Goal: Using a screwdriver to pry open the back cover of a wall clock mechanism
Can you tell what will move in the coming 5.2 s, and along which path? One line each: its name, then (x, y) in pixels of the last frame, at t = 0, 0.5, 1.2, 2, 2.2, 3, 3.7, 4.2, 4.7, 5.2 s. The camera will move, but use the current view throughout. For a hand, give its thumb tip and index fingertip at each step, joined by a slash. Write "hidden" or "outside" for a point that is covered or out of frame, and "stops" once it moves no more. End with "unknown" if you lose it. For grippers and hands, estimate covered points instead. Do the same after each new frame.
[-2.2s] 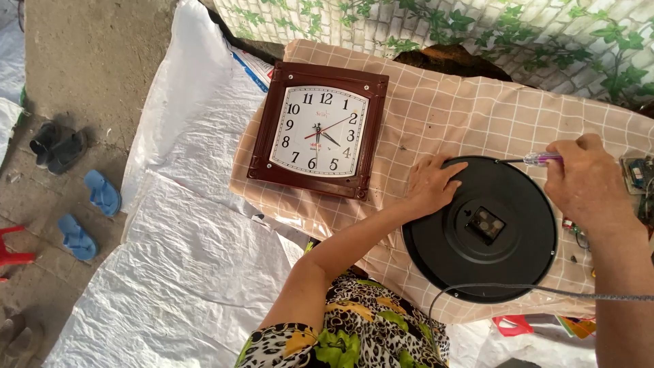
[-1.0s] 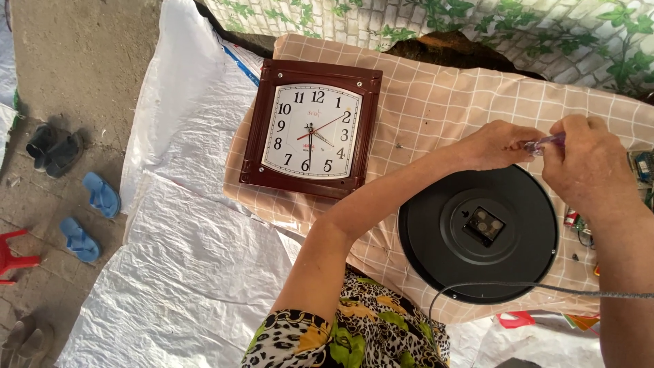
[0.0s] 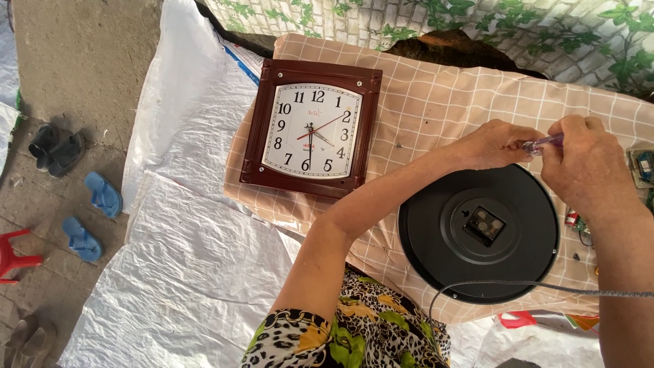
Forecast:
right hand: (553, 148)/(559, 140) (553, 145)/(561, 136) (553, 147)/(558, 138) (554, 146)/(553, 134) (557, 147)/(552, 134) (558, 149)/(551, 135) (544, 143)/(564, 131) (547, 140)/(566, 129) (548, 140)/(566, 126) (544, 142)/(556, 121)

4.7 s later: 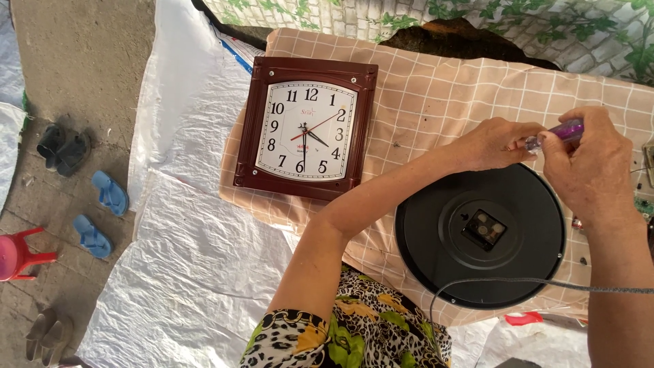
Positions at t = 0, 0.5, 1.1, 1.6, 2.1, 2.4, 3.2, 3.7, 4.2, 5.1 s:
purple-handled screwdriver: (544, 139) (537, 134) (540, 133) (537, 128) (542, 124) stops
left hand: (531, 159)/(546, 142) (526, 157)/(539, 136) (522, 148)/(525, 139) (533, 147)/(537, 134) (538, 142)/(536, 131) (539, 141)/(534, 126) (543, 145)/(536, 126) (548, 144)/(542, 124) (552, 141)/(554, 121) (551, 145)/(554, 127)
right hand: (550, 135)/(570, 120) (547, 137)/(559, 114) (557, 139)/(556, 118) (554, 137)/(547, 114) (553, 116)/(567, 107) (551, 119)/(567, 89) (559, 116)/(575, 94) (556, 122)/(577, 103) (556, 115)/(565, 100) (556, 122)/(568, 107)

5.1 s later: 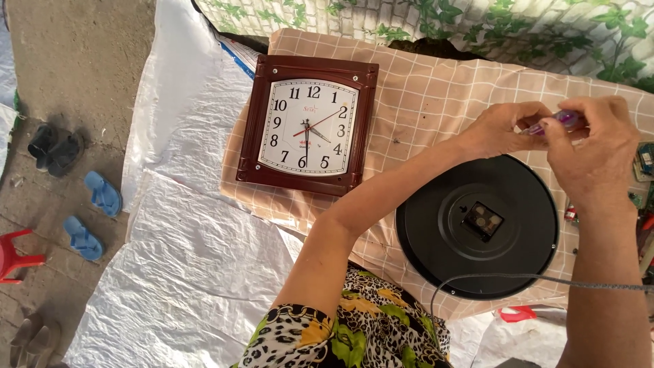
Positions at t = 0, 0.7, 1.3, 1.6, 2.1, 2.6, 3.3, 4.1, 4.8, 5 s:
left hand: (549, 147)/(551, 129) (541, 152)/(552, 133) (546, 154)/(554, 135) (542, 155)/(549, 137) (543, 152)/(543, 138) (537, 154)/(543, 140) (534, 155)/(545, 140) (543, 152)/(544, 130) (538, 146)/(552, 130) (544, 150)/(542, 133)
right hand: (554, 124)/(566, 108) (560, 136)/(557, 112) (559, 127)/(576, 117) (551, 138)/(567, 104) (555, 132)/(571, 110) (548, 125)/(564, 113) (560, 142)/(547, 113) (560, 128)/(576, 112) (566, 140)/(550, 112) (553, 127)/(573, 109)

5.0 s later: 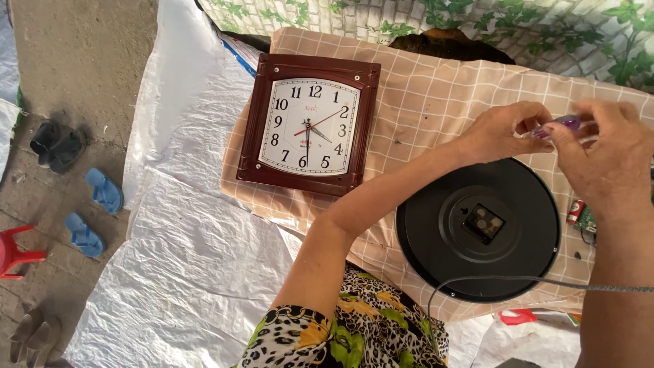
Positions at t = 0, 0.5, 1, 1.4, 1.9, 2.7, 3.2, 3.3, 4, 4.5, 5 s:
purple-handled screwdriver: (544, 130) (541, 128) (539, 128) (544, 127) (547, 127) (544, 130) (539, 125) (540, 125) (536, 123) (537, 132) (536, 141)
left hand: (549, 150)/(547, 133) (548, 152)/(551, 135) (543, 149)/(548, 130) (542, 148)/(547, 129) (543, 151)/(552, 133) (540, 151)/(547, 135) (536, 149)/(542, 133) (536, 149)/(542, 133) (539, 149)/(544, 129) (533, 154)/(537, 139) (472, 145)/(475, 150)
right hand: (558, 127)/(579, 108) (560, 130)/(574, 114) (556, 125)/(568, 112) (552, 132)/(572, 98) (553, 131)/(574, 103) (556, 138)/(559, 103) (552, 130)/(572, 99) (560, 124)/(571, 108) (542, 134)/(559, 93) (545, 123)/(563, 115) (558, 144)/(552, 116)

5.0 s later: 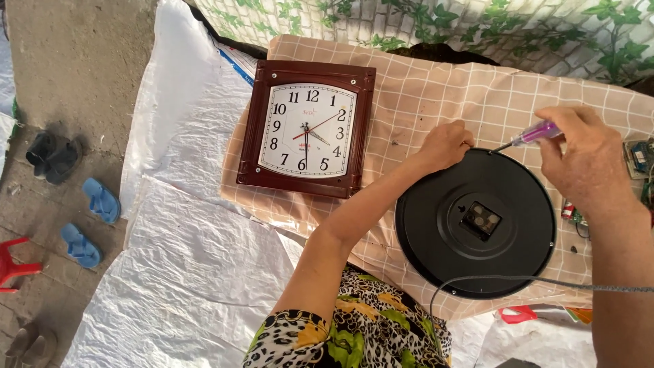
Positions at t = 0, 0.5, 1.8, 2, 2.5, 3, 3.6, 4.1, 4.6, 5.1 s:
purple-handled screwdriver: (527, 137) (525, 150) (513, 125) (518, 119) (516, 125) (515, 122) (514, 124) stops
left hand: (466, 144)/(469, 149) (457, 149)/(460, 148) (510, 143)/(522, 123) (519, 139)/(515, 126) (518, 145)/(515, 127) (522, 143)/(516, 123) (514, 143)/(527, 114) (513, 141)/(521, 118) (513, 146)/(520, 128) (513, 144)/(521, 125)
right hand: (548, 140)/(542, 112) (535, 149)/(553, 133) (531, 133)/(513, 104) (529, 122)/(537, 101) (516, 121)/(527, 98) (520, 123)/(532, 108) (535, 126)/(520, 108) (539, 124)/(523, 109) (539, 131)/(515, 114) (523, 127)/(519, 99)

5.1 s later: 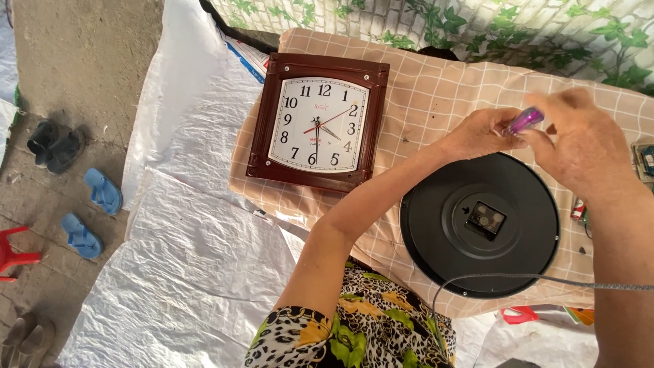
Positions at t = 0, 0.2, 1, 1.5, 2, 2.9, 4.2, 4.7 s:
right hand: (532, 130)/(530, 101) (532, 119)/(545, 111) (526, 115)/(557, 109) (535, 118)/(549, 118) (537, 120)/(543, 115) (559, 130)/(532, 114) (547, 129)/(526, 115) (531, 129)/(544, 97)

